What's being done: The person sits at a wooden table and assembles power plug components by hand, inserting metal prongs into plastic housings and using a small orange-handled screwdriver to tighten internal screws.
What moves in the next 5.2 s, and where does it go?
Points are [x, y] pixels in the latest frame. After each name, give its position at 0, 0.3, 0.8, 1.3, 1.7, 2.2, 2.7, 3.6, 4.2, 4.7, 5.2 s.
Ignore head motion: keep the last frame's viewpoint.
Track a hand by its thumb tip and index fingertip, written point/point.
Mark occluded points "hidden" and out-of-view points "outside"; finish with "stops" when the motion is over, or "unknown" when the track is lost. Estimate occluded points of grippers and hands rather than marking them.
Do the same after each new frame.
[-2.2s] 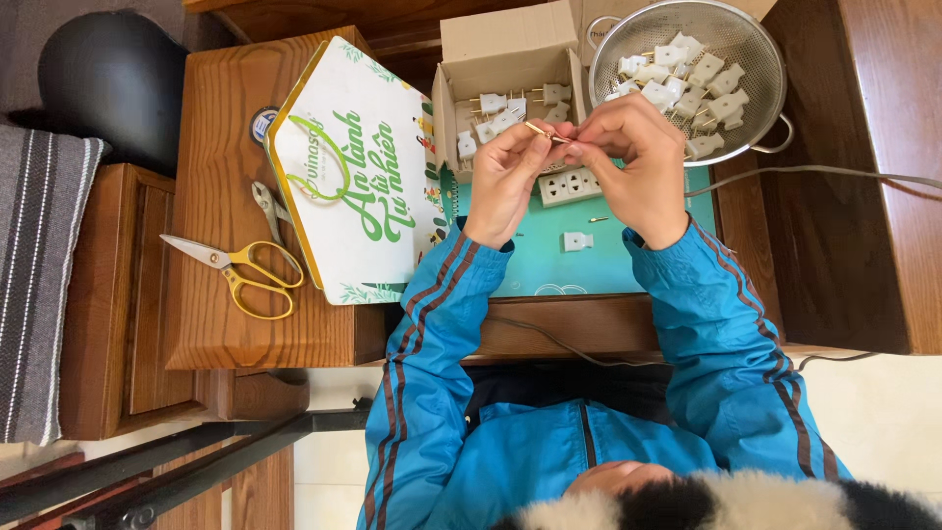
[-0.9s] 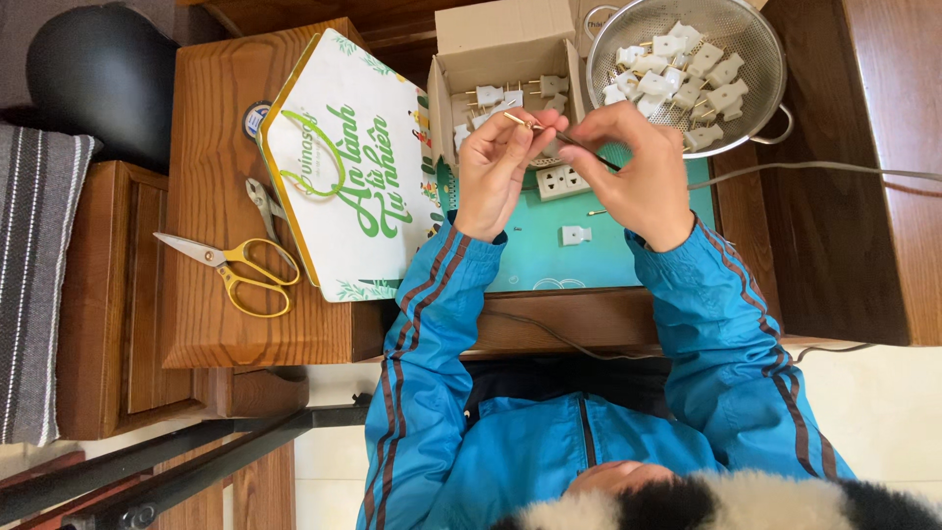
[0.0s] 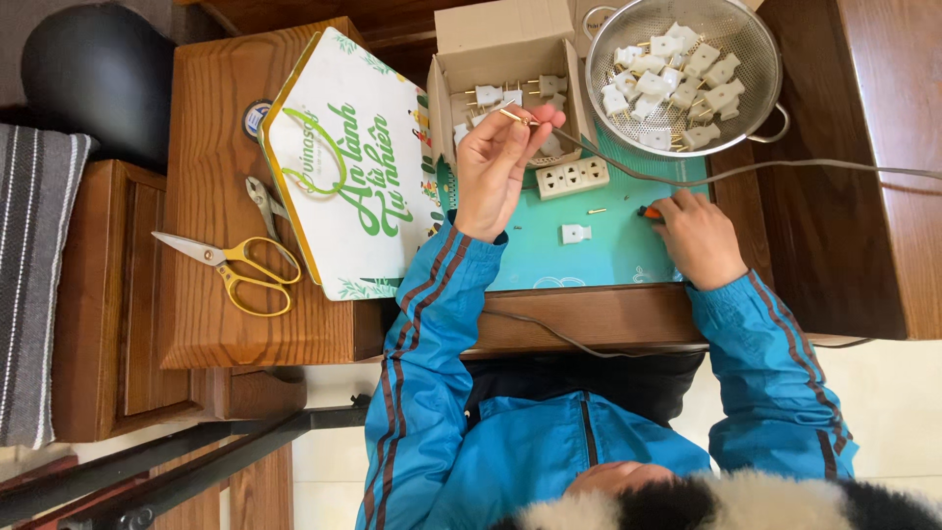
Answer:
orange-handled screwdriver: [653, 213] [644, 226] [701, 178] [664, 144] [659, 143] [660, 141] [653, 146] [655, 146] stops
grey-brown power cord: [706, 180] [703, 181] [613, 166] [654, 187] [653, 188] [654, 189] [651, 187] [650, 194] stops
brass plug prong: [512, 116] [514, 116] [523, 125] [541, 134] [541, 135] [542, 133] [549, 133] [560, 135] stops
left hand: [524, 128]/[533, 120] [523, 126]/[535, 116] [532, 135]/[541, 128] [549, 145]/[557, 135] [552, 145]/[559, 141] [549, 144]/[559, 137] [557, 145]/[566, 135] [565, 149]/[572, 139] stops
right hand: [657, 231]/[663, 213] [643, 228]/[643, 211] [747, 166]/[780, 156] [692, 146]/[722, 138] [683, 142]/[711, 133] [687, 142]/[712, 132] [676, 149]/[694, 145] [668, 143]/[684, 133] [655, 143]/[691, 133] [668, 136]/[687, 121] [666, 133]/[692, 124]

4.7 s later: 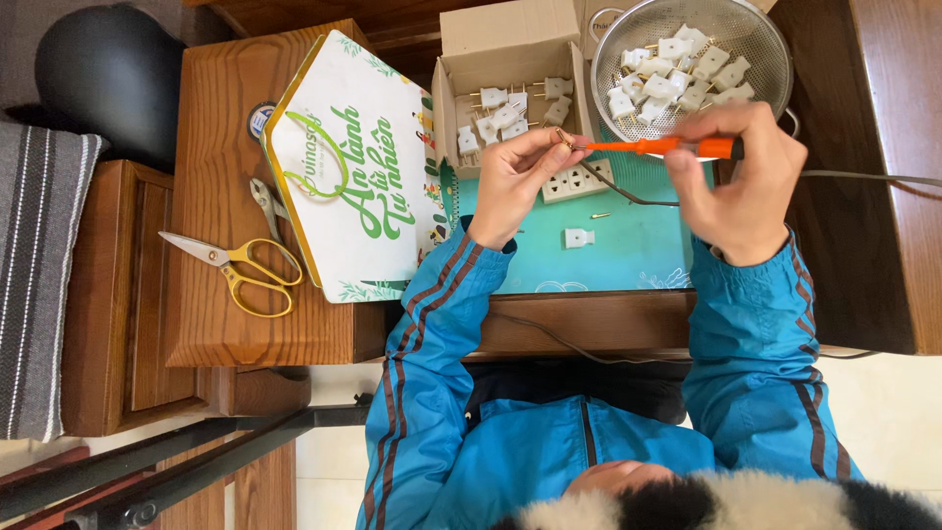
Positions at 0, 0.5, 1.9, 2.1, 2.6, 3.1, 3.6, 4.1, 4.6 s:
orange-handled screwdriver: [662, 146] [659, 144] [649, 142] [649, 143] [648, 134] [645, 132] [642, 130] [682, 123] [613, 159]
grey-brown power cord: [656, 203] [657, 201] [658, 202] [658, 205] [659, 199] [653, 193] [649, 189] [652, 197] [721, 194]
brass plug prong: [565, 140] [564, 138] [558, 133] [559, 134] [557, 129] [554, 129] [552, 124] [543, 123] [551, 131]
left hand: [569, 152]/[576, 139] [568, 151]/[575, 140] [563, 146]/[572, 136] [566, 146]/[574, 141] [562, 144]/[569, 136] [558, 144]/[563, 134] [555, 139]/[561, 126] [550, 134]/[560, 124] [561, 139]/[567, 125]
right hand: [673, 141]/[693, 126] [671, 138]/[698, 129] [657, 142]/[679, 132] [655, 138]/[680, 131] [659, 118]/[677, 127] [658, 117]/[673, 128] [652, 120]/[670, 128] [670, 104]/[683, 111] [578, 149]/[584, 147]

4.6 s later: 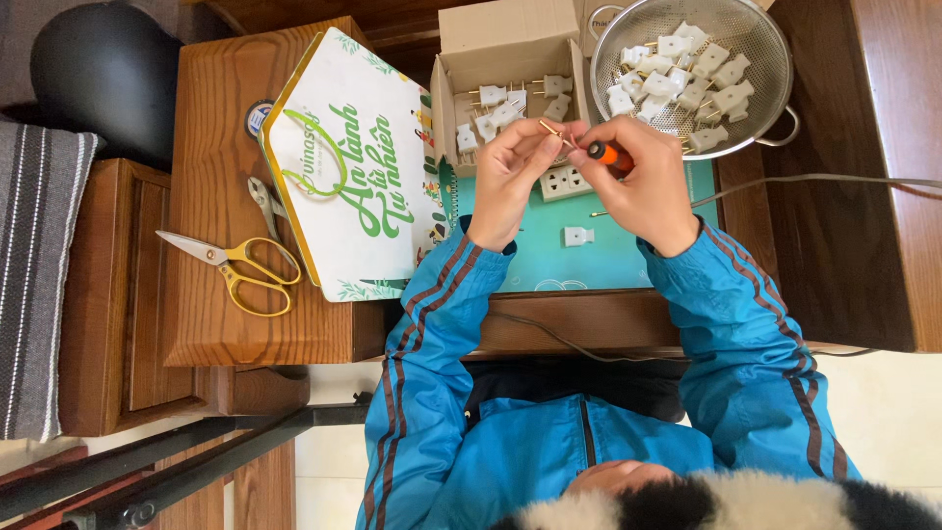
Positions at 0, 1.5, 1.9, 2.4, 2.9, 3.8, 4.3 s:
orange-handled screwdriver: [612, 158] [625, 143] [616, 149] [613, 151] [667, 119] [684, 128] [634, 160]
grey-brown power cord: [721, 193] [723, 186] [728, 187] [730, 188] [757, 168] [769, 167] [739, 183]
brass plug prong: [551, 130] [559, 123] [546, 139] [557, 147] [597, 88] [616, 86] [559, 139]
brass plug prong: [598, 213] [598, 213] [598, 213] [598, 213] [598, 213] [555, 171] [528, 144]
left hand: [561, 138]/[567, 124] [569, 143]/[556, 105] [578, 150]/[561, 104] [545, 132]/[531, 106] [547, 142]/[555, 135] [580, 228]/[613, 220] [529, 152]/[529, 122]
right hand: [577, 148]/[583, 145] [588, 137]/[594, 141] [582, 148]/[583, 150] [571, 153]/[582, 154] [629, 107]/[633, 114] [650, 113]/[648, 111] [594, 147]/[589, 146]

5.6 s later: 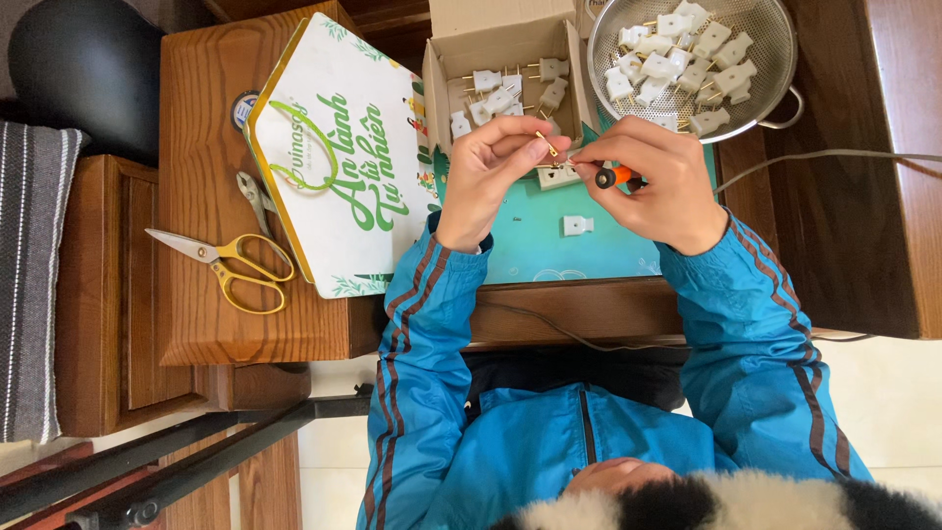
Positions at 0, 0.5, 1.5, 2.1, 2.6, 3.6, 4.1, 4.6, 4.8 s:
orange-handled screwdriver: [620, 175] [618, 173] [609, 151] [607, 254] [565, 205] [516, 243] [596, 227] [599, 243] [554, 251]
grey-brown power cord: [739, 177] [739, 177] [725, 182] [706, 181] [707, 181] [709, 182] [712, 181] [712, 173] [717, 170]
brass plug prong: [546, 144] [553, 148] [540, 133] [527, 130] stops
left hand: [548, 145]/[552, 126] [555, 147]/[557, 128] [560, 134]/[570, 121] [549, 129]/[555, 114] [555, 134]/[561, 114] [551, 133]/[558, 115] [552, 130]/[558, 115] stops
right hand: [589, 156]/[579, 162] [588, 155]/[577, 159] [603, 128]/[580, 130] [545, 235]/[552, 239] [518, 226]/[519, 223] [525, 238]/[516, 233] [570, 226]/[551, 226] [587, 233]/[573, 237] [546, 242]/[535, 247]

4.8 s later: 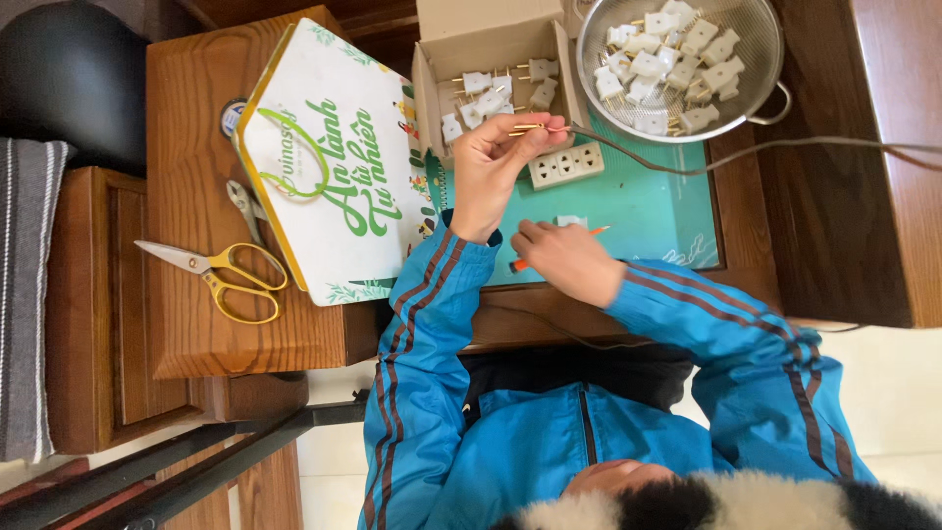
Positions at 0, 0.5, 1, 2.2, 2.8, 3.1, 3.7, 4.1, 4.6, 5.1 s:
orange-handled screwdriver: [548, 252] [573, 235] [643, 184] [631, 148] [606, 142] stops
grey-brown power cord: [706, 168] [714, 164] [716, 170] [744, 157] [733, 150] [732, 151] [718, 159] stops
brass plug prong: [521, 132] [522, 131] [523, 132] [540, 136] [560, 146] stops
left hand: [547, 131]/[551, 112] [546, 127]/[550, 113] [547, 131]/[551, 112] [555, 141]/[560, 123] [561, 145]/[567, 132] stops
right hand: [539, 244]/[529, 249] [571, 219]/[557, 219] [633, 192]/[629, 176] [613, 127]/[598, 139] [580, 128]/[575, 136] stops

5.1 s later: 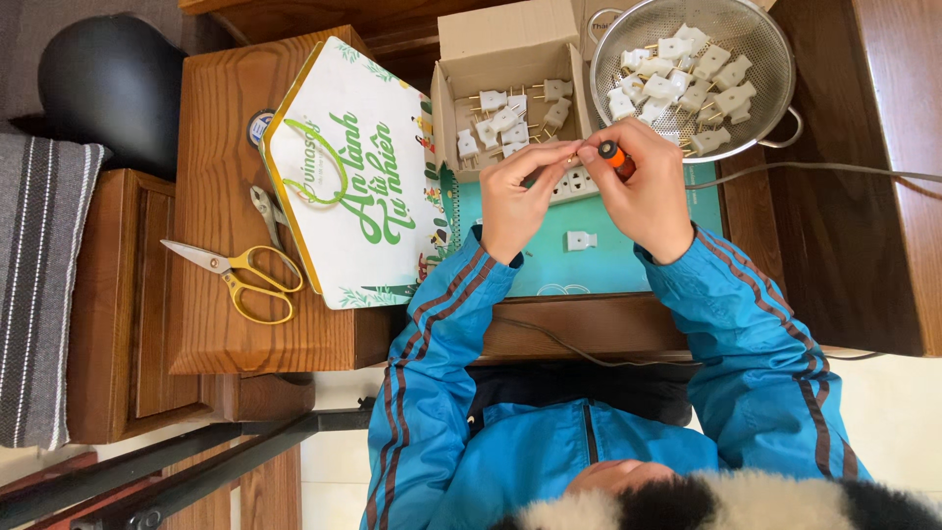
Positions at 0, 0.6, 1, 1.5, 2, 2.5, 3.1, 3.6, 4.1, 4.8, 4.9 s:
orange-handled screwdriver: [617, 156] [617, 155] [607, 157] [601, 171] [614, 181] [605, 186] [625, 150] [625, 152] [621, 157] [643, 224] [644, 226]
grey-brown power cord: [727, 178] [727, 178] [727, 184] [731, 190] [742, 189] [738, 186] [738, 176] [734, 177] [733, 176] [710, 189] [710, 192]
brass plug prong: [571, 160] [570, 159] [569, 148] [564, 147] [569, 152] [568, 146] [551, 140] [541, 141] [539, 141] [548, 125] [536, 141]
left hand: [567, 157]/[577, 149] [567, 155]/[576, 146] [563, 150]/[570, 139] [567, 150]/[571, 137] [578, 161]/[580, 148] [572, 154]/[573, 143] [556, 139]/[558, 129] stops
right hand: [587, 142]/[587, 150] [584, 142]/[590, 147] [582, 152]/[579, 148] [586, 147]/[579, 149] [583, 158]/[588, 155] [586, 153]/[582, 151] [623, 129]/[609, 129] [607, 124]/[605, 124] [602, 130]/[599, 129] [642, 232]/[644, 216] [642, 230]/[646, 214]

